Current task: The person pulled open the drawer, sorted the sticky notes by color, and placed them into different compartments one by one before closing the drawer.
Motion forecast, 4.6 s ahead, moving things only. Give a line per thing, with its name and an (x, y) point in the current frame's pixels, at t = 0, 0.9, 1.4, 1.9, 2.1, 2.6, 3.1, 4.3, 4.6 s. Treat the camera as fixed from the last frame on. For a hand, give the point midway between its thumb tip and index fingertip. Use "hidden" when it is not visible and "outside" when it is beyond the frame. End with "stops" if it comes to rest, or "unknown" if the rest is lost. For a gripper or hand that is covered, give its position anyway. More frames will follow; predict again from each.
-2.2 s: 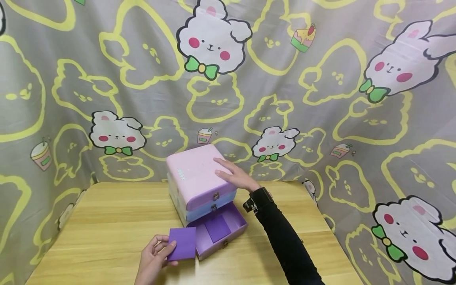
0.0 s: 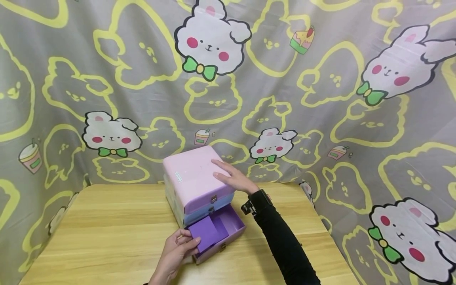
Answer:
purple sticky note pad: (204, 233) (208, 232) (213, 230) (216, 230) stops
left hand: (196, 240) (202, 237) (207, 234) (210, 234) (211, 233) stops

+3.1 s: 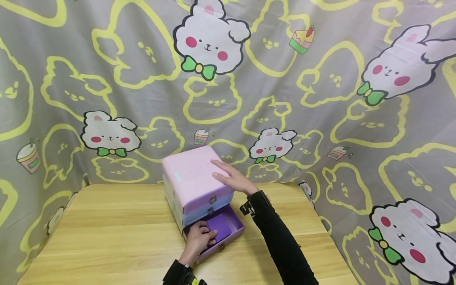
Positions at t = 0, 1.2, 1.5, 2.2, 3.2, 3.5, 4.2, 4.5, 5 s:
left hand: (212, 231) (211, 231) (211, 230) (217, 228) (207, 195) (194, 187) stops

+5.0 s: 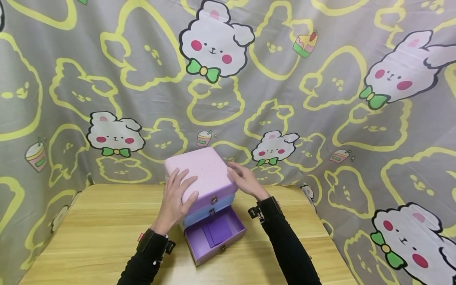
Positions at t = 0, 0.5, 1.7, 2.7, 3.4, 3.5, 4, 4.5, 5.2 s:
light purple drawer: (216, 237) (216, 237) (216, 237) (216, 235) (213, 231) (213, 230) (211, 228) (209, 225) (208, 222)
right hand: (228, 167) (242, 178) (228, 233) (219, 254) (212, 250) (211, 249) (208, 245) (205, 241) (201, 236)

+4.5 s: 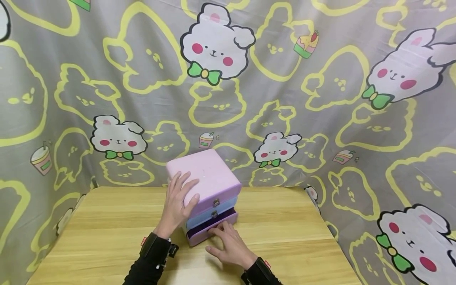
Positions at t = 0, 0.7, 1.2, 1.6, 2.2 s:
right hand: (208, 243) (204, 238) (203, 238) stops

